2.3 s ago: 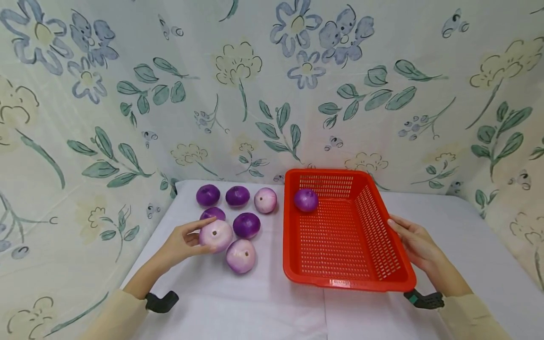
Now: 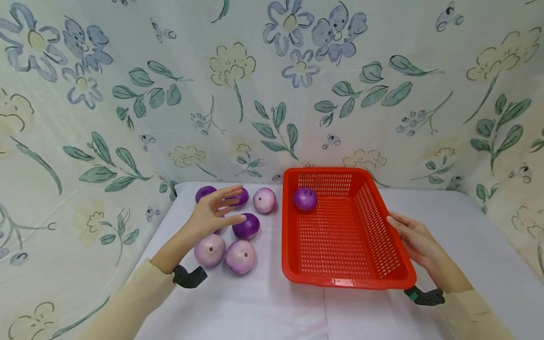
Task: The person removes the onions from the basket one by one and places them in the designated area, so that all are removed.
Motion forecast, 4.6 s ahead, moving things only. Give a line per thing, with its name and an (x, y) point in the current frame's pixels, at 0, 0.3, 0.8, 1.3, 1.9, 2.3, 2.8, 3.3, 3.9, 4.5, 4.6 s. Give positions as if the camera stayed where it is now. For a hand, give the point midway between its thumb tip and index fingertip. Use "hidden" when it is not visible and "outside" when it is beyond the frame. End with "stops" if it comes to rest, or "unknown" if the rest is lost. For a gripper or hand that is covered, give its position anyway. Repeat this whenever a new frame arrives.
purple onion: (305, 199) (305, 199) (305, 199) (305, 199) (305, 199) (305, 199) (310, 201) (312, 203) (316, 202) (325, 200) (326, 199)
left hand: (247, 202) (276, 189) (310, 179) (325, 178) (321, 182) (320, 185) (321, 193) (324, 198) (328, 197) (338, 194) (339, 193)

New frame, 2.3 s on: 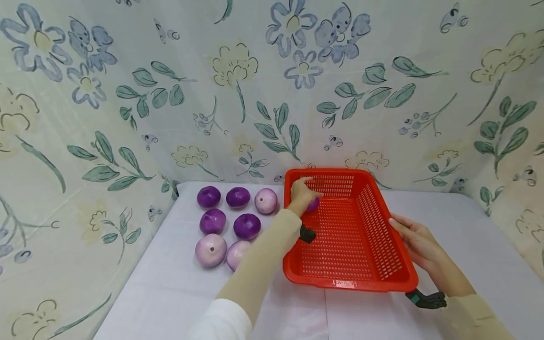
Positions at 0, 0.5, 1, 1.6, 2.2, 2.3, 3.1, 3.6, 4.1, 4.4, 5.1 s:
purple onion: (309, 200) (312, 202) (314, 204) (317, 204) (327, 201) (327, 201) (306, 200) (283, 205) (258, 208) (242, 208) (201, 220)
left hand: (322, 186) (323, 194) (326, 199) (330, 198) (340, 195) (341, 195) (318, 193) (294, 197) (270, 200) (251, 201) (210, 211)

